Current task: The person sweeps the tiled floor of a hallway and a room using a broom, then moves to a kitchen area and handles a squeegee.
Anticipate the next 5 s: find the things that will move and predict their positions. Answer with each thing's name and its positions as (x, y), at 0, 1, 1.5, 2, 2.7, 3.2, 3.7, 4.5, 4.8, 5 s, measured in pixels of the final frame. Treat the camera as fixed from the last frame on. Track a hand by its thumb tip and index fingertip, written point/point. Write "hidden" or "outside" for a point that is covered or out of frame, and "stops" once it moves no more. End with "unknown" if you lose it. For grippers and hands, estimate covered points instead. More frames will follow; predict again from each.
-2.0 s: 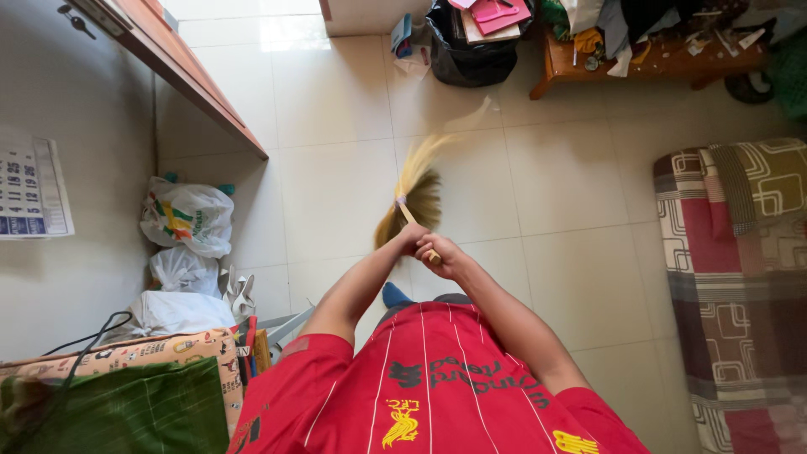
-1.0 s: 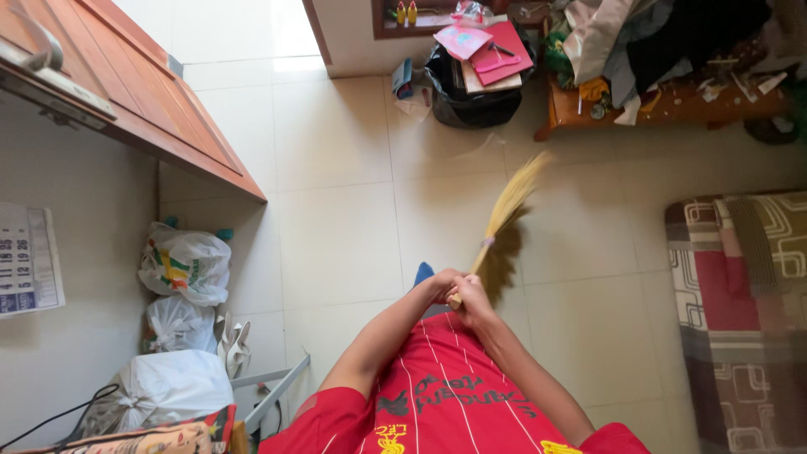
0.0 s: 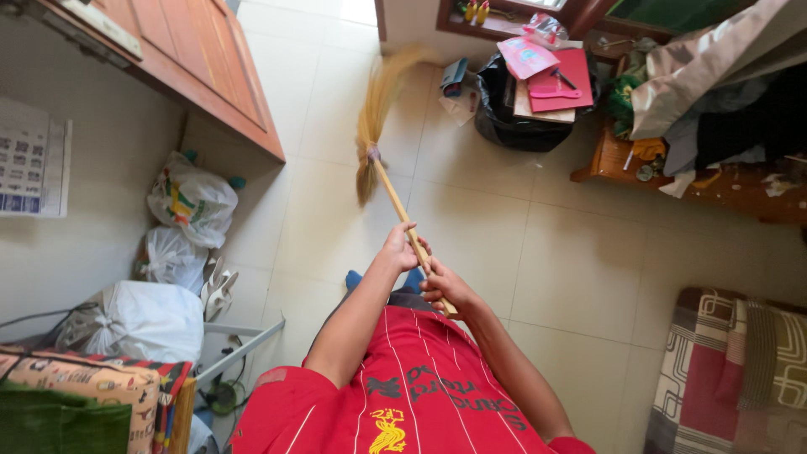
straw broom with wooden handle: (373, 154) (347, 250) (363, 171) (443, 183) (349, 126) outside (239, 51) outside outside outside
left hand: (414, 223)/(419, 237) (369, 247)/(388, 264) (392, 237)/(413, 251) (471, 268)/(463, 271) (368, 166)/(362, 175) (317, 97)/(315, 102) (318, 115)/(324, 123) outside/(319, 2) outside outside
right hand: (426, 285)/(428, 271) (390, 278)/(385, 277) (410, 276)/(414, 265) (451, 303)/(451, 296) (350, 151)/(344, 158) (293, 95)/(289, 98) (293, 103)/(292, 103) outside outside outside

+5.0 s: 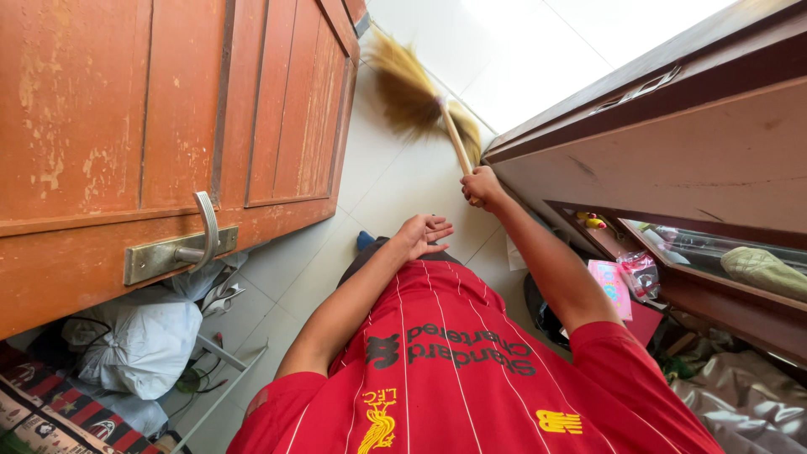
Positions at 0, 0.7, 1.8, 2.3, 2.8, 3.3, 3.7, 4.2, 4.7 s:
straw broom with wooden handle: (441, 103) (411, 56) outside outside outside outside outside outside outside
left hand: (434, 224)/(444, 219) (464, 160)/(479, 174) (394, 55)/(404, 60) (324, 118)/(334, 122) (368, 46)/(376, 45) (389, 0)/(400, 2) outside outside outside
right hand: (461, 180)/(464, 182) (480, 195)/(474, 188) outside outside outside outside outside outside outside

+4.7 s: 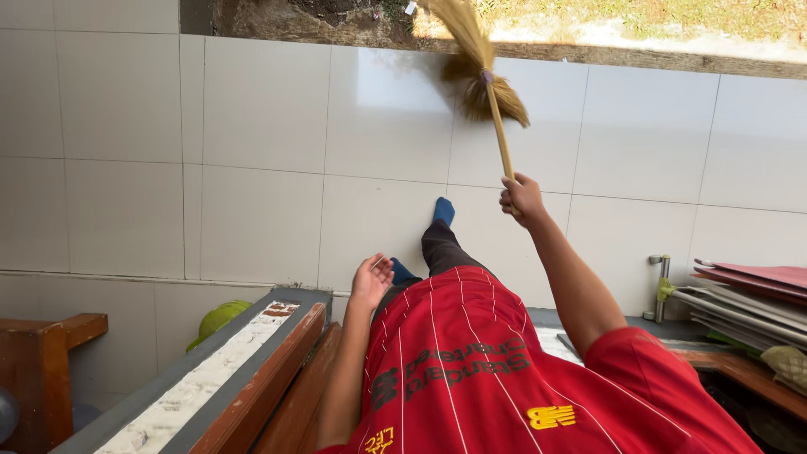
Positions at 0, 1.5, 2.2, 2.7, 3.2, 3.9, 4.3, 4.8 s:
straw broom with wooden handle: (487, 78) outside outside outside outside (368, 204) (335, 221) (243, 180)
left hand: (374, 256)/(380, 255) (554, 72)/(546, 85) (658, 102)/(654, 105) (587, 31)/(591, 38) (442, 12)/(462, 18) (381, 182)/(391, 173) (355, 194)/(362, 188) (270, 150)/(272, 144)
right hand: (503, 180)/(502, 179) (562, 83)/(562, 78) (655, 71)/(661, 71) (585, 40)/(586, 38) (537, 21)/(506, 18) (431, 110)/(429, 125) (386, 120)/(387, 133) (268, 57)/(275, 78)

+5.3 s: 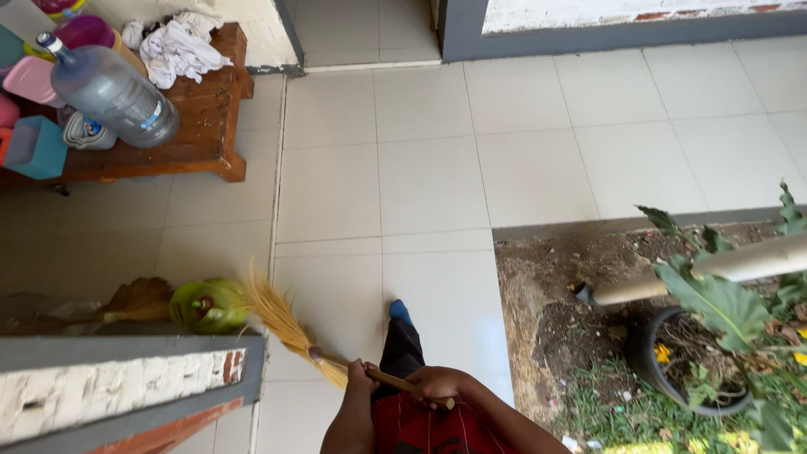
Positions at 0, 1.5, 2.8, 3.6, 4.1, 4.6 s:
straw broom with wooden handle: (314, 353) (318, 136) outside (664, 39) (705, 50) outside
left hand: (358, 354)/(362, 361) (349, 138)/(351, 139) outside/(557, 2) (600, 6)/(599, 17) outside outside/(636, 1)
right hand: (416, 399)/(403, 391) (365, 135)/(372, 141) (558, 13)/(554, 15) (655, 50)/(651, 50) (639, 36)/(641, 49) outside

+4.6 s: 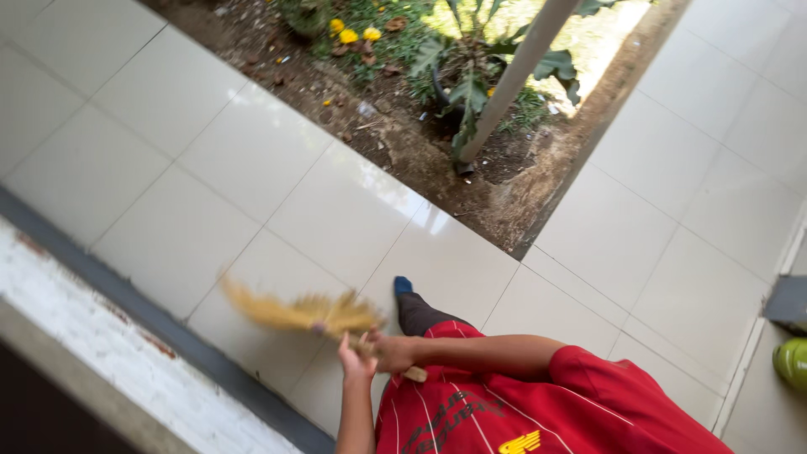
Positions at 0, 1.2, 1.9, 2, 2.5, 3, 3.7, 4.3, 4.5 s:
straw broom with wooden handle: (319, 328) (306, 121) (156, 128) (122, 148) (83, 214) (53, 125) outside (236, 90) (275, 174)
left hand: (344, 331)/(366, 326) (315, 181)/(335, 178) (214, 144)/(223, 142) (192, 155)/(201, 152) (145, 187)/(151, 187) (95, 109)/(114, 110) (120, 59)/(143, 71) (202, 126)/(205, 148) (198, 178)/(192, 200)
right hand: (378, 368)/(373, 358) (333, 183)/(340, 183) (209, 149)/(216, 154) (190, 156)/(196, 160) (153, 177)/(157, 188) (120, 102)/(122, 100) (161, 22)/(179, 25) (188, 156)/(211, 165) (192, 217)/(210, 231)

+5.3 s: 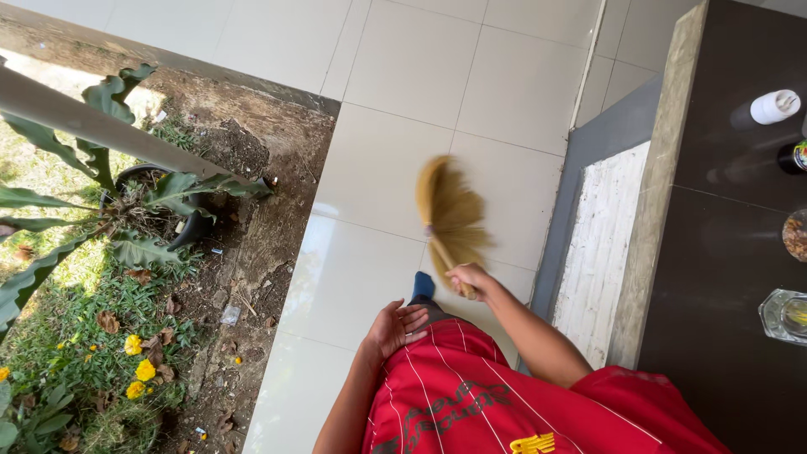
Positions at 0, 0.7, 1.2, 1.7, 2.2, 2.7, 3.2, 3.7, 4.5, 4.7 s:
straw broom with wooden handle: (431, 231) (378, 184) (517, 181) (384, 159) (279, 97) outside (345, 40) outside outside outside
left hand: (402, 301)/(422, 306) (455, 252)/(459, 271) (494, 244)/(496, 255) (417, 188)/(415, 196) (362, 136)/(369, 147) (371, 77)/(373, 88) (363, 61)/(373, 61) (357, 25)/(369, 35) outside outside
right hand: (444, 271)/(450, 275) (451, 265)/(449, 268) (484, 256)/(481, 251) (396, 193)/(396, 194) (359, 138)/(355, 138) (362, 87)/(375, 77) (363, 69)/(354, 68) (363, 9)/(351, 5) outside outside

